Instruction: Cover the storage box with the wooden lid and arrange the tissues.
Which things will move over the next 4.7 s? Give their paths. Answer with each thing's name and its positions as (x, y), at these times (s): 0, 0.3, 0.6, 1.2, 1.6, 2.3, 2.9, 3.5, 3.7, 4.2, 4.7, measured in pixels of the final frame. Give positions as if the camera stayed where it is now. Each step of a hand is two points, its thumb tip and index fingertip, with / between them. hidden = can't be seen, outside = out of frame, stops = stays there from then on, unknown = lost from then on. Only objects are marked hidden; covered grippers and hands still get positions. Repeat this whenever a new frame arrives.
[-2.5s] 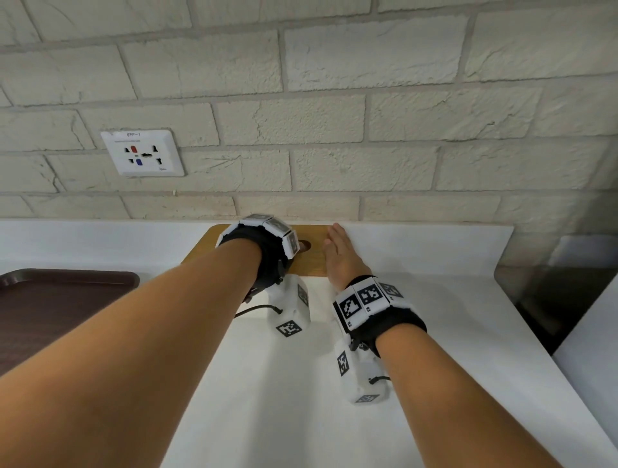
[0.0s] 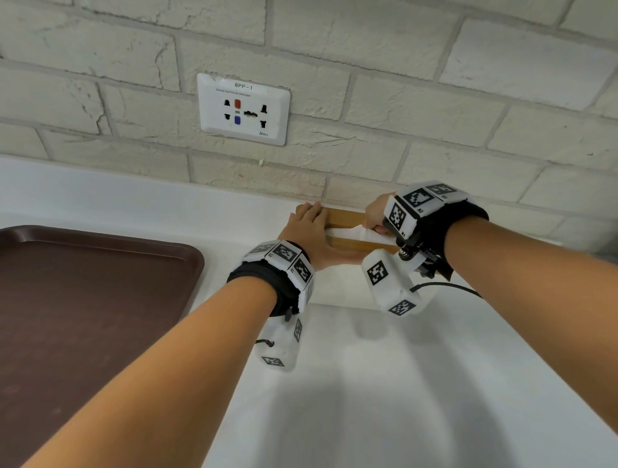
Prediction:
white tissue: hidden hidden (366, 234) (358, 232) (345, 227) (358, 227) (357, 224) (371, 227) (382, 232) (377, 232) (382, 229)

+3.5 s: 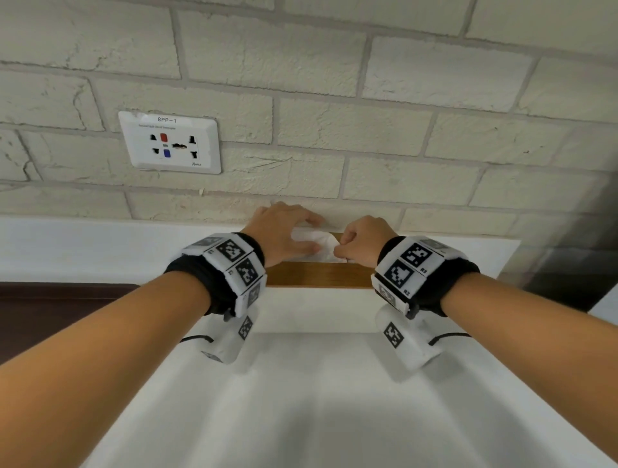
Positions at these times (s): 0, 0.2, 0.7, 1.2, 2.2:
white tissue: (319, 246) (331, 250) (326, 251) (331, 247) (318, 242)
left hand: (324, 242)/(324, 216) (334, 239)/(329, 232) (319, 230)/(313, 235) (319, 246)/(307, 234) (249, 219)/(246, 219)
right hand: (335, 251)/(341, 248) (337, 242)/(343, 242) (339, 248)/(360, 248) (352, 250)/(358, 240) (377, 230)/(378, 238)

